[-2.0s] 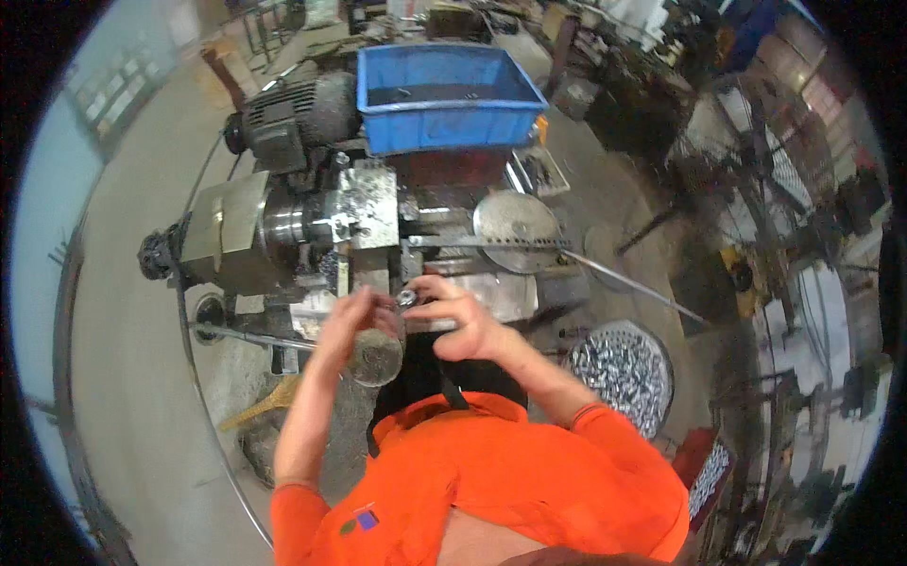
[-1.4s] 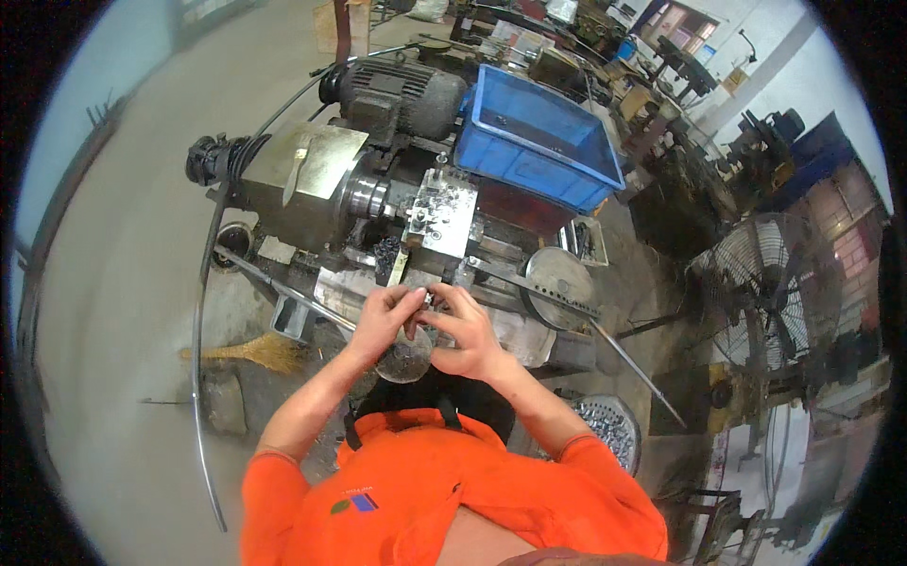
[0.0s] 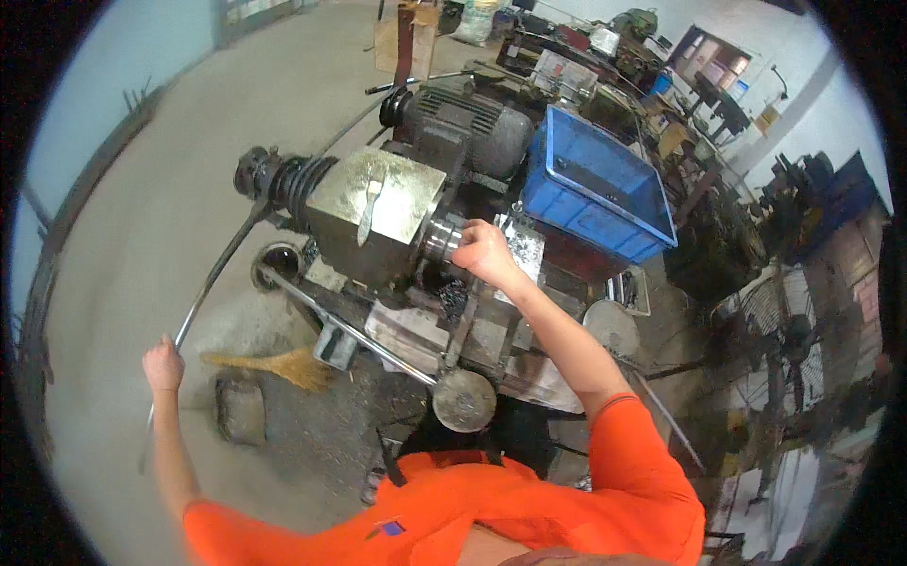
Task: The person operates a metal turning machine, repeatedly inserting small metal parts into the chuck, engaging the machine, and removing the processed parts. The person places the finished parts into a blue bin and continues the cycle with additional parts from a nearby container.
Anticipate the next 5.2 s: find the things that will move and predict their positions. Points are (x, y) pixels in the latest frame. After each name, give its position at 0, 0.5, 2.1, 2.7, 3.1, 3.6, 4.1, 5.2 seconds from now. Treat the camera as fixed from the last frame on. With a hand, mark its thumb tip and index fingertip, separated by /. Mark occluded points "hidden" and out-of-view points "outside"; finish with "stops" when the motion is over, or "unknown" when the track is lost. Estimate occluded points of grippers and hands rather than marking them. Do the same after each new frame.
long curved steel clamping lever: (196, 304) (204, 325) (204, 325) (204, 325) (204, 325) (204, 325) (204, 325) (245, 302)
steel feed lever with large disc: (669, 419) (669, 419) (612, 434) (676, 417) stops
left hand: (169, 352)/(164, 347) (229, 316)/(219, 308) (310, 288)/(311, 303) (323, 291)/(324, 304) (327, 345)/(311, 336) (328, 354)/(314, 346) (234, 309)/(230, 300) (246, 343)/(241, 344)
right hand: (458, 253)/(464, 248) (522, 306)/(525, 295) (588, 470)/(598, 466) (659, 413)/(678, 398) (596, 444)/(609, 428) (602, 422)/(608, 409) (490, 284)/(488, 266) (619, 275)/(622, 247)

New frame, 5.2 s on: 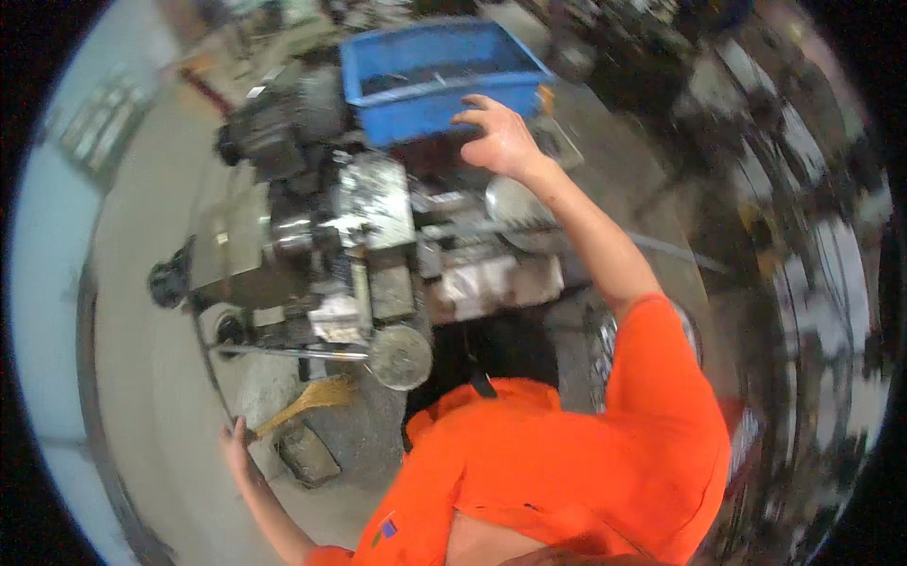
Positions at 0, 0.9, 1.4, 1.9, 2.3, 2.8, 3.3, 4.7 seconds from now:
long curved steel clamping lever: (215, 389) (206, 391) (227, 407) (237, 429) (232, 421) (186, 414) (202, 430) (202, 430)
steel feed lever with large disc: (673, 250) (673, 250) (673, 250) (673, 250) (673, 250) (673, 250) (660, 246) (607, 298)
steel tool carriage block: (376, 202) (376, 202) (376, 202) (376, 202) (376, 202) (376, 202) (376, 202) (360, 213)
small silver metal fitting: hidden (615, 312) (478, 216) (321, 230) (311, 233) (319, 231) stops
left hand: (237, 418)/(237, 421) (238, 430)/(237, 434) (247, 420)/(245, 422) (273, 463)/(262, 464) (268, 457)/(262, 463) (197, 462)/(192, 463) (310, 374)/(301, 368) (248, 341)/(252, 344)
right hand: (471, 145)/(458, 116) (619, 322)/(619, 313) (510, 248)/(487, 222) (343, 241)/(336, 233) (327, 236)/(328, 229) (343, 231)/(338, 221) (579, 233)/(570, 206) (606, 321)/(617, 306)

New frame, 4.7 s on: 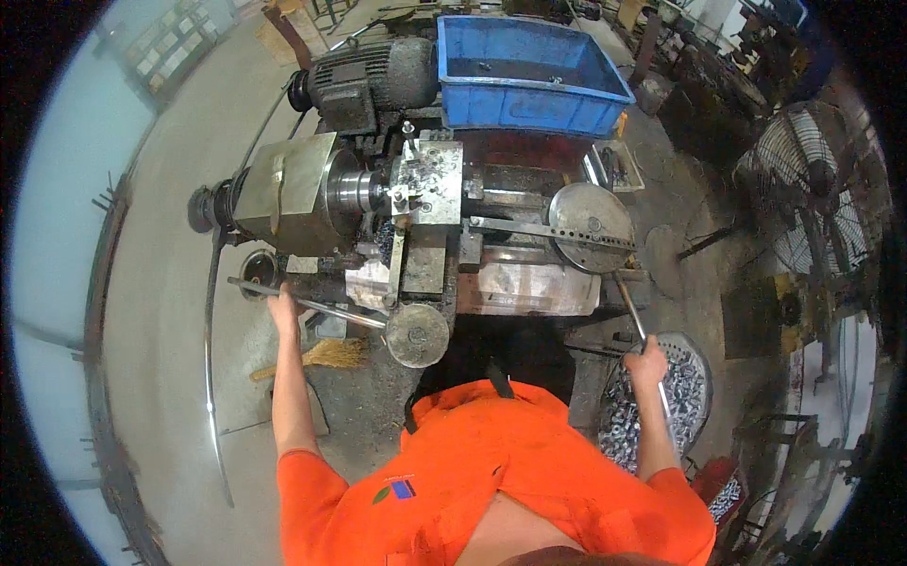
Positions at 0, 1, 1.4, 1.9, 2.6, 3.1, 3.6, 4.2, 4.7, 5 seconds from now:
long curved steel clamping lever: (208, 354) (208, 354) (208, 354) (208, 354) (208, 354) (205, 347) (234, 335) (234, 314) (235, 301) (235, 301)
steel feed lever with large disc: (641, 333) (693, 300) stops
left hand: (282, 278)/(285, 283) (291, 277)/(300, 290) (324, 316)/(311, 313) (338, 329)/(323, 323) (212, 348)/(205, 341) (213, 367)/(206, 376) (254, 375)/(247, 381) (249, 345)/(247, 347) (239, 343)/(243, 343) (242, 343)/(240, 349)
right hand: (633, 355)/(648, 344) (676, 297)/(694, 272) (625, 338)/(642, 313) (604, 316)/(606, 299) (386, 177)/(384, 161) (396, 182)/(394, 166) (394, 198)/(399, 188) (572, 165)/(568, 138) (663, 365)/(665, 363) (649, 360)/(658, 354)

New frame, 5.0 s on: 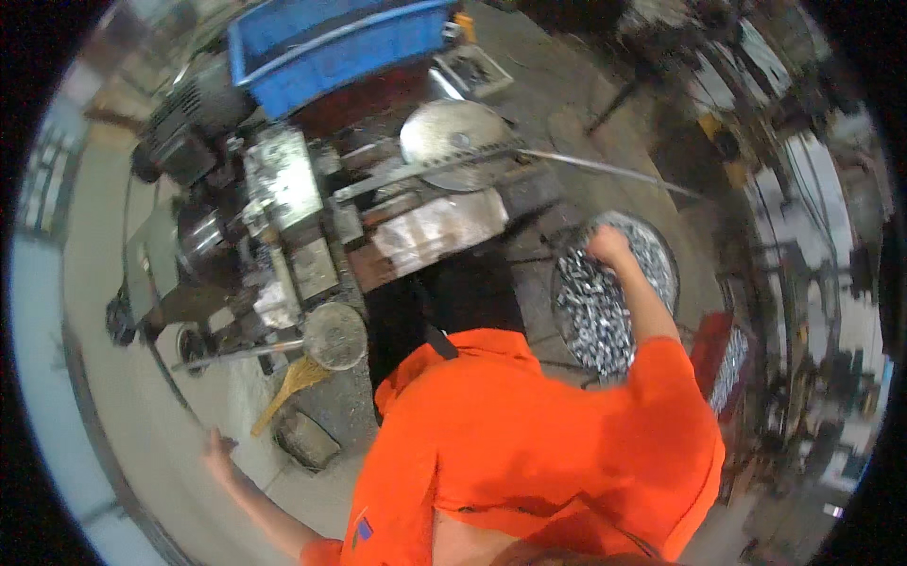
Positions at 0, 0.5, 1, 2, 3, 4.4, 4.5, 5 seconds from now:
long curved steel clamping lever: (184, 403) (190, 412) (200, 423) (209, 445) (186, 460) stops
small silver metal fitting: hidden (593, 241) (467, 169) (229, 224) (236, 223) stops
left hand: (213, 427)/(216, 433) (215, 420)/(218, 423) (220, 422)/(220, 425) (252, 458)/(248, 467) (208, 447)/(201, 450) (303, 433)/(302, 431) (301, 422)/(300, 420) (216, 373)/(227, 370)
right hand: (590, 247)/(597, 236) (591, 239)/(599, 232) (489, 183)/(458, 170) (238, 230)/(239, 222) (388, 155)/(380, 150) (297, 50)/(295, 47) (319, 64)/(314, 56) (619, 190)/(623, 176)

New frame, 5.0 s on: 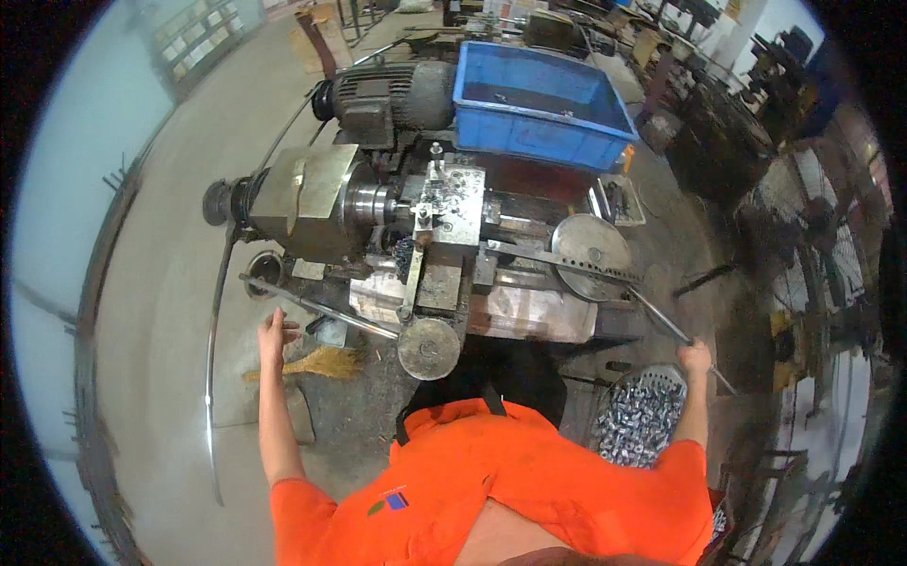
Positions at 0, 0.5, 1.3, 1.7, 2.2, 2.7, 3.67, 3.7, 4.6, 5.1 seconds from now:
long curved steel clamping lever: (211, 354) (211, 354) (211, 354) (211, 354) (211, 354) (211, 354) (198, 351) (200, 350) (242, 341) (239, 321)
steel feed lever with large disc: (683, 337) (619, 362) (654, 338) (687, 325) (675, 330) (679, 333) hidden hidden hidden (686, 337)
short black control handle: hidden hidden hidden (305, 334) (320, 337) (325, 341) hidden hidden hidden hidden
small silver metal fitting: (401, 208) (401, 208) (401, 208) (401, 208) (401, 208) (401, 208) (390, 203) (394, 205) (442, 181) (534, 105)
left hand: (278, 309)/(286, 314) (286, 301)/(294, 309) (310, 402)/(310, 410) (306, 335)/(298, 330) (326, 333)/(314, 338) (335, 351)/(321, 343) (206, 373)/(204, 382) (205, 373)/(202, 383) (258, 367)/(256, 371) (255, 359)/(251, 360)
right hand: (685, 349)/(693, 339) (615, 415)/(622, 411) (667, 372)/(685, 346) (671, 328)/(689, 309) (661, 332)/(674, 323) (655, 326)/(673, 302) (395, 222)/(397, 211) (393, 223)/(396, 211) (447, 192)/(455, 186) (535, 142)/(528, 116)

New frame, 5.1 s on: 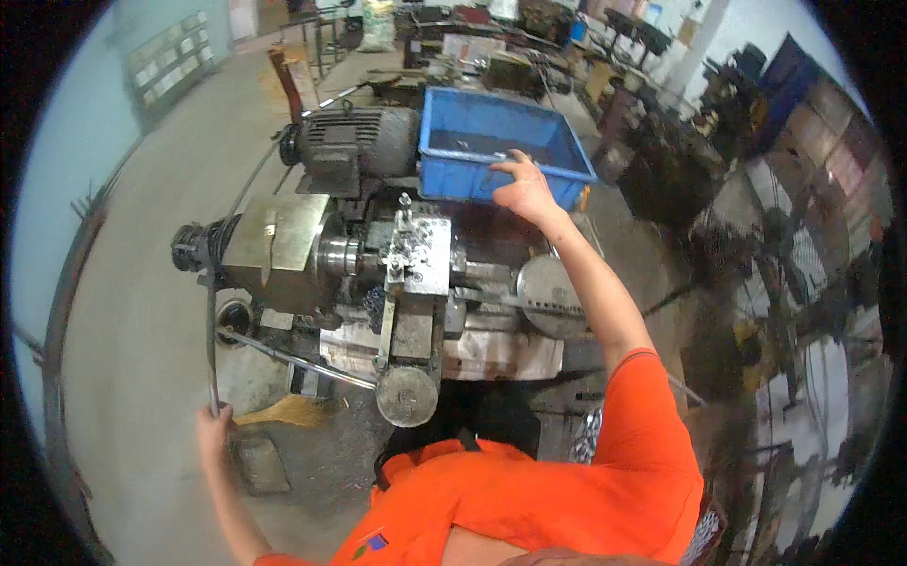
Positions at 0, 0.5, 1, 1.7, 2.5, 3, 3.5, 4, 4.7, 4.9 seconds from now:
long curved steel clamping lever: (211, 368) (187, 357) (187, 357) (187, 357) (187, 357) (219, 403) (217, 403) (171, 383) (179, 400) (179, 400)
steel feed lever with large disc: (680, 388) (680, 388) (680, 388) (680, 388) (680, 388) (680, 388) (680, 388) (680, 388) (680, 388) (644, 359)
small silver metal fitting: hidden hidden hidden (471, 365) (404, 322) (379, 250) (373, 243) (394, 233) (373, 255) (373, 255)
left hand: (229, 408)/(224, 409) (201, 406)/(200, 399) (197, 401)/(200, 401) (431, 351)/(444, 368) (349, 366)/(344, 358) (239, 447)/(227, 451) (232, 443)/(221, 447) (160, 421)/(156, 420) (293, 395)/(286, 385) (282, 383)/(273, 374)
right hand: (502, 191)/(495, 166) (639, 393)/(640, 385) (619, 408)/(623, 404) (501, 410)/(481, 386) (429, 360)/(407, 341) (379, 272)/(372, 264) (363, 260)/(366, 258) (377, 253)/(384, 250) (570, 321)/(567, 311) (605, 335)/(604, 324)

